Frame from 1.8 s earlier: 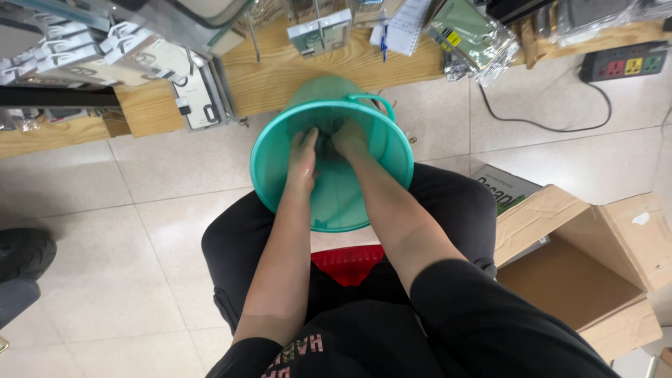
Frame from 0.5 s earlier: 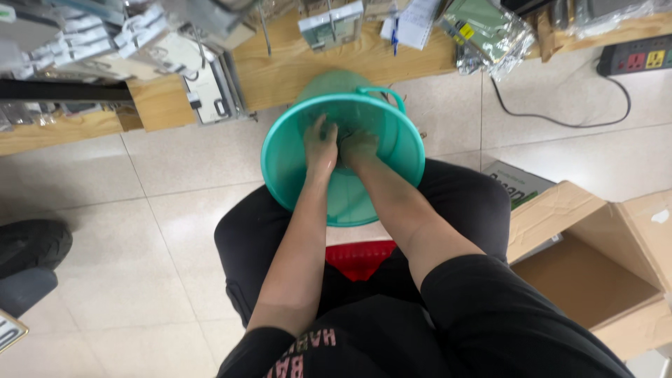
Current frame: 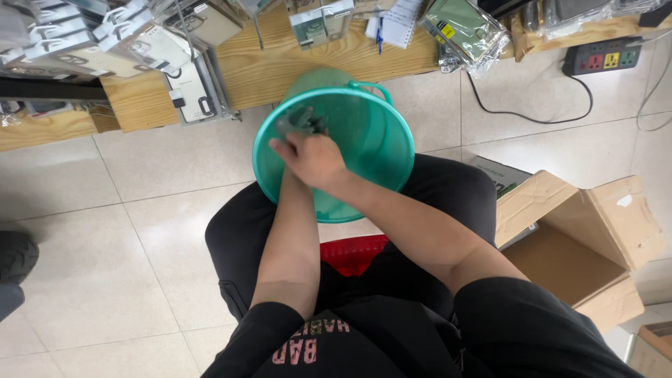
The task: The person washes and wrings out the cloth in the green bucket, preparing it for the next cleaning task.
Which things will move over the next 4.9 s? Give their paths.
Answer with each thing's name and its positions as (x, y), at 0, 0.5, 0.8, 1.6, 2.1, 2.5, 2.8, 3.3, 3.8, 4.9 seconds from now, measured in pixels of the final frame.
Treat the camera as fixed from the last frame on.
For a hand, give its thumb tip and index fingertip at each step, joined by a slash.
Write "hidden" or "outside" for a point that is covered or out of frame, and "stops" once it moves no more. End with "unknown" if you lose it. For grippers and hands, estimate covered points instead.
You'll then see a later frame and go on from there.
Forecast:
gray cloth: (304, 124) (338, 130) (323, 125) (340, 136) (330, 129) (310, 135) (327, 152) (321, 179) (335, 167) (338, 151)
left hand: (319, 124)/(318, 120) (327, 112)/(323, 123) (323, 128)/(305, 135) (326, 112)/(343, 126) (329, 131)/(311, 143) (313, 119)/(323, 122) (318, 132)/(329, 137) (312, 156)/(323, 166) (356, 192)/(347, 179) (350, 153)/(336, 138)
right hand: (278, 150)/(302, 161) (349, 97)/(354, 105) (323, 133)/(349, 117) (340, 89)/(348, 101) (344, 136)/(352, 121) (304, 157)/(315, 156) (332, 139)/(347, 140) (322, 146)/(332, 154) (335, 135)/(350, 143) (333, 154)/(357, 118)

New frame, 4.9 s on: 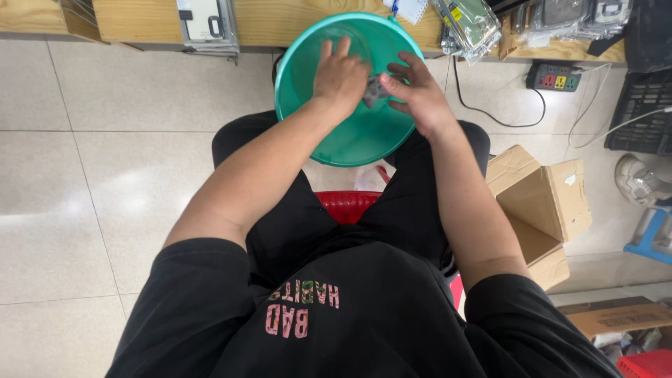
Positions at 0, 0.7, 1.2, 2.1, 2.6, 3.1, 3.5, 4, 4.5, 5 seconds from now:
gray cloth: (373, 91) (372, 108) (354, 104) (383, 86) (364, 101) (365, 108) (369, 98) (373, 98) (372, 102) (388, 79)
left hand: (378, 98)/(365, 83) (371, 96)/(375, 96) (352, 120)/(349, 129) (376, 92)/(382, 87) (351, 107)/(352, 114) (382, 135)/(362, 124) (387, 123)/(370, 129) (364, 87)/(368, 92) (394, 122)/(367, 121) (410, 96)/(389, 113)
right hand: (385, 81)/(399, 59) (363, 126)/(370, 118) (363, 110)/(360, 114) (373, 119)/(382, 92) (371, 109)/(374, 116) (367, 106)/(375, 110) (379, 95)/(378, 93) (364, 125)/(378, 121) (373, 92)/(377, 96) (371, 57)/(386, 72)

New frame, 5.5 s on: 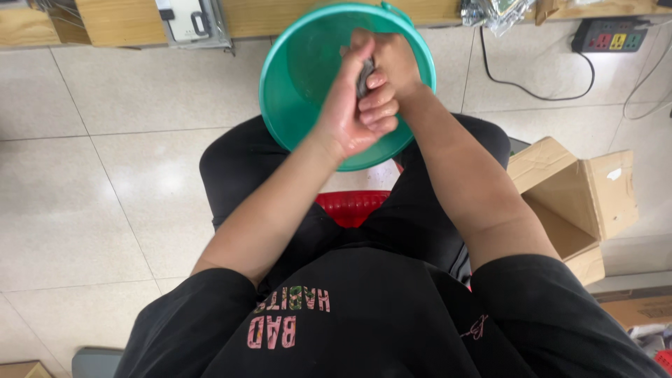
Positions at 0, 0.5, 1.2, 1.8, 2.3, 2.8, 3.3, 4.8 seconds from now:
gray cloth: (365, 77) (343, 42) (335, 90) (338, 110) (358, 82) (354, 75) (349, 72) (346, 68)
left hand: (371, 44)/(371, 91) (366, 93)/(385, 70) (345, 116)/(329, 119) (357, 134)/(335, 143) (365, 101)/(356, 112) (361, 96)/(352, 107) (356, 96)/(347, 106) (344, 72)/(351, 78)
right hand: (344, 55)/(366, 64) (360, 80)/(375, 85) (340, 82)/(345, 82) (315, 107)/(333, 97) (340, 63)/(355, 76) (335, 66)/(350, 67) (334, 61)/(348, 66) (364, 61)/(349, 66)

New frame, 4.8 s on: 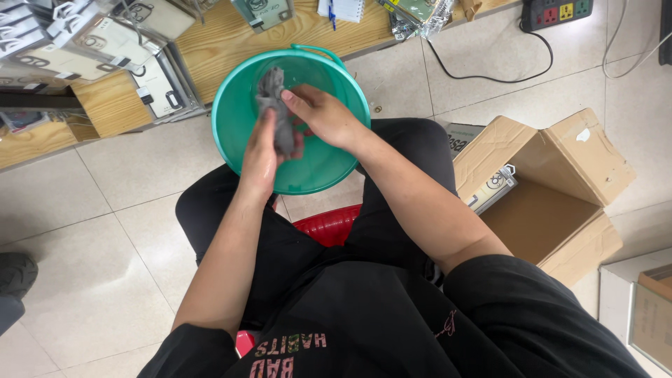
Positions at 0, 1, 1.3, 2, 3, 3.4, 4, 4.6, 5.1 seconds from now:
gray cloth: (276, 108) (306, 135) (304, 127) (274, 173) (274, 119) (310, 114) (309, 138) (266, 173) (271, 177)
left hand: (271, 111)/(288, 115) (302, 126)/(301, 117) (306, 115)/(296, 123) (286, 180)/(288, 179) (279, 100)/(277, 105) (292, 116)/(250, 88) (299, 127)/(293, 135) (283, 161)/(270, 167) (287, 144)/(282, 153)
right hand: (283, 99)/(282, 106) (304, 156)/(310, 141) (291, 163)/(300, 156) (280, 144)/(288, 141) (273, 88)/(282, 103) (306, 118)/(313, 115) (312, 161)/(303, 118) (280, 143)/(274, 137) (283, 142)/(265, 131)

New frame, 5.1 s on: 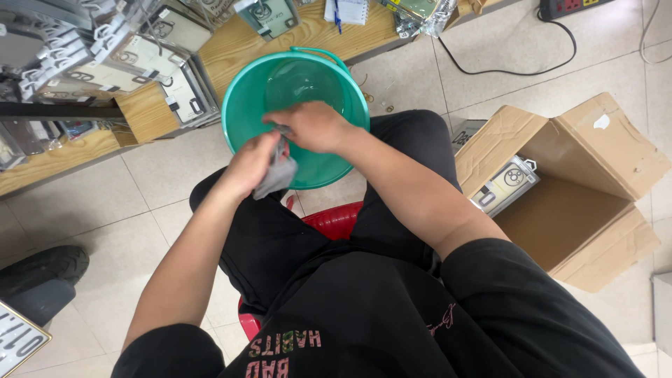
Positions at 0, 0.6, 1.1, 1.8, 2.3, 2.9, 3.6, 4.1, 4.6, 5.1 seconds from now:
gray cloth: (276, 168) (262, 164) (259, 129) (277, 149) (275, 151) (285, 123) (291, 147) (285, 145) (292, 116) (324, 122)
left hand: (289, 136)/(289, 146) (283, 146)/(272, 150) (267, 133)/(257, 127) (273, 114)/(282, 122) (267, 115)/(271, 132) (278, 111)/(276, 106) (281, 112)/(295, 127) (274, 107)/(285, 121) (285, 105)/(284, 109) (223, 140)/(229, 136)
right hand: (287, 135)/(270, 125) (275, 133)/(277, 131) (278, 100)/(289, 94) (275, 110)/(272, 111) (269, 116)/(260, 113) (291, 127)/(287, 107) (284, 113)/(290, 114) (271, 112)/(275, 99) (283, 101)/(292, 89) (393, 83)/(385, 83)

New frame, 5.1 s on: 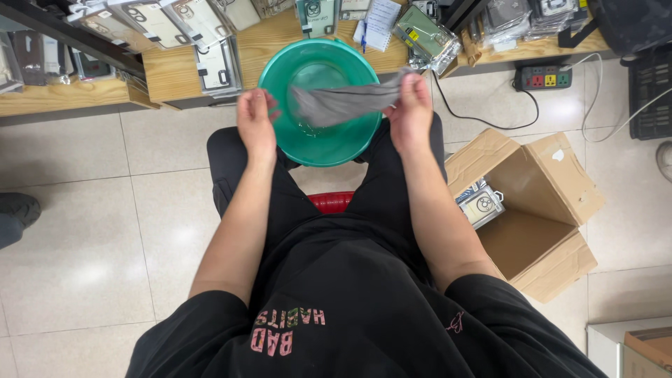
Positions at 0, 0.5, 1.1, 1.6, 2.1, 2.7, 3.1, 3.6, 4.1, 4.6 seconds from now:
green plastic bucket: (320, 103) (314, 100) (287, 81) (134, 106) (69, 156) (138, 170) (134, 144) (138, 155) stops
gray cloth: (349, 102) (382, 128) (391, 122) (388, 136) (379, 136) (363, 123) (359, 123) (357, 128) (318, 196) (368, 224)
left hand: (260, 94)/(265, 94) (268, 107)/(262, 104) (221, 102)/(224, 100) (66, 169)/(63, 161) (83, 222)/(88, 212) (168, 202)/(179, 200) (161, 176)/(169, 176) (208, 157)/(236, 168) (332, 214)/(305, 152) (364, 240)/(361, 205)
right hand: (412, 81)/(405, 81) (427, 90)/(409, 93) (455, 93)/(436, 89) (451, 95)/(434, 94) (431, 96)/(416, 98) (415, 90)/(395, 96) (410, 92)/(395, 102) (392, 117)/(388, 119) (331, 168)/(331, 160) (350, 210)/(352, 192)

